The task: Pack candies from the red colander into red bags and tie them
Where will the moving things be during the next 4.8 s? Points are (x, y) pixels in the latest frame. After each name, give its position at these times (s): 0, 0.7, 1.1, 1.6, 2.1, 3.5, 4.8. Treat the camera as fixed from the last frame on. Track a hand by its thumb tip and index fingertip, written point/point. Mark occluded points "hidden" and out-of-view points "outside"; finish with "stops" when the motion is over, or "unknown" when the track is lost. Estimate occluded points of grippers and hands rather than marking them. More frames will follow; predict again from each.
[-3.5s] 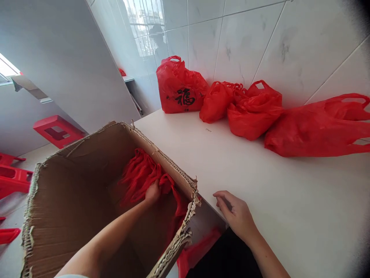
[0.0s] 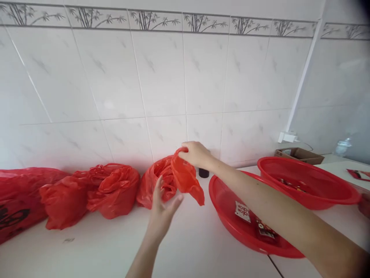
thin red plastic bag: (186, 176) outside outside outside hidden (180, 262) outside
left hand: (182, 195)/(166, 176) outside outside/(137, 265) (153, 260)/(151, 252) outside (169, 273)/(163, 261) outside/(160, 261)
right hand: (182, 155)/(187, 157) outside/(183, 276) outside outside unknown

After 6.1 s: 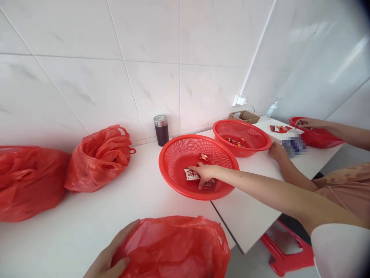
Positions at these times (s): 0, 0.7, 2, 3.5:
thin red plastic bag: hidden (173, 252) (173, 248) (161, 243)
handful of white and red candy packets: (195, 175) (189, 185) (176, 168) (158, 237)
small red wrapped candies: (205, 159) (205, 159) (205, 159) (199, 166)
right hand: (203, 193)/(189, 167) (196, 197)/(182, 178) (171, 183)/(169, 168) (200, 172)/(200, 169)

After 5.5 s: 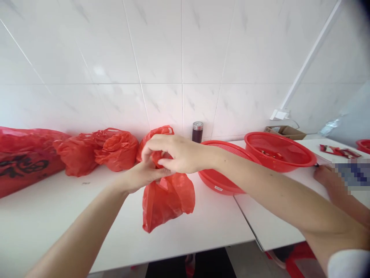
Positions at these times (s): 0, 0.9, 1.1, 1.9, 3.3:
thin red plastic bag: (166, 198) (152, 194) (148, 193) (156, 197) (157, 186)
left hand: (172, 169)/(162, 171) (135, 202)/(125, 193) (151, 204)/(149, 200) (145, 189)/(143, 191) (136, 149)/(139, 138)
right hand: (166, 158)/(149, 162) (169, 201)/(172, 184) (154, 205)/(156, 187) (180, 180)/(177, 180) (173, 141)/(172, 137)

